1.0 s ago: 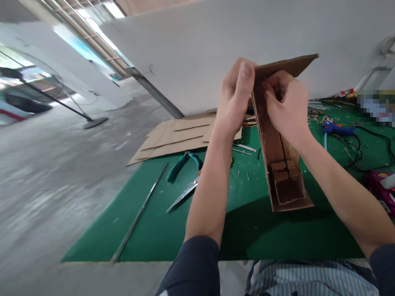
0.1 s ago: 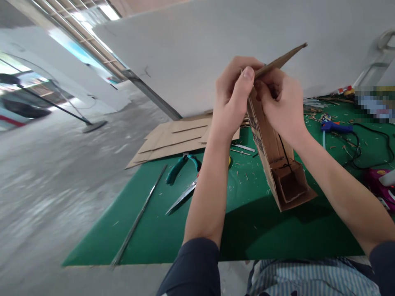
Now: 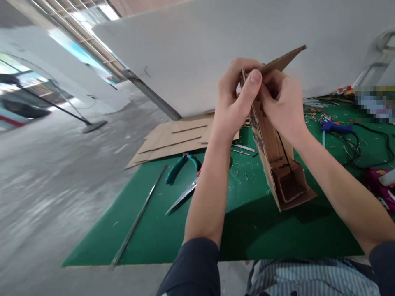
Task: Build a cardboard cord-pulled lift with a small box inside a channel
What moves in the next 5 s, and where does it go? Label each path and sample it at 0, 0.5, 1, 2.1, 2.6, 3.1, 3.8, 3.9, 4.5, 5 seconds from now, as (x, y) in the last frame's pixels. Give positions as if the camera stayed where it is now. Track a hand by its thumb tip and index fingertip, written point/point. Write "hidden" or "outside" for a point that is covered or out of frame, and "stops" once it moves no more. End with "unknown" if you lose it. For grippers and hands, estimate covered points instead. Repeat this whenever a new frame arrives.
cardboard lift channel with small box and cord: (275, 138) (275, 136) (275, 134) (274, 132) (274, 133) (273, 132) (269, 115) stops
left hand: (256, 72)/(267, 75) (256, 72)/(263, 77) (259, 82)/(260, 77) (249, 73)/(251, 81) (252, 72)/(257, 79) (247, 62)/(257, 77) (249, 68)/(263, 60) (250, 75)/(267, 62) (253, 77)/(269, 60) (263, 80)/(268, 68)
right hand: (249, 84)/(255, 96) (274, 100)/(283, 107) (278, 101)/(283, 103) (273, 82)/(286, 87) (276, 84)/(286, 88) (275, 85)/(282, 86) (279, 73)/(283, 76) (278, 74)/(283, 75) (275, 76)/(283, 78) (272, 77)/(281, 79)

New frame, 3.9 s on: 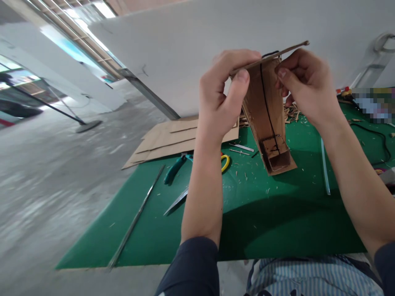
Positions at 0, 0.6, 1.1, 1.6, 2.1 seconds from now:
left hand: (249, 75)/(266, 63) (253, 77)/(268, 61) (262, 81)/(267, 68) (262, 75)/(267, 66) (260, 80)/(272, 70)
right hand: (277, 75)/(282, 76) (274, 77)/(282, 79) (271, 78)/(280, 80) (266, 76)/(280, 80) (271, 78)/(280, 78)

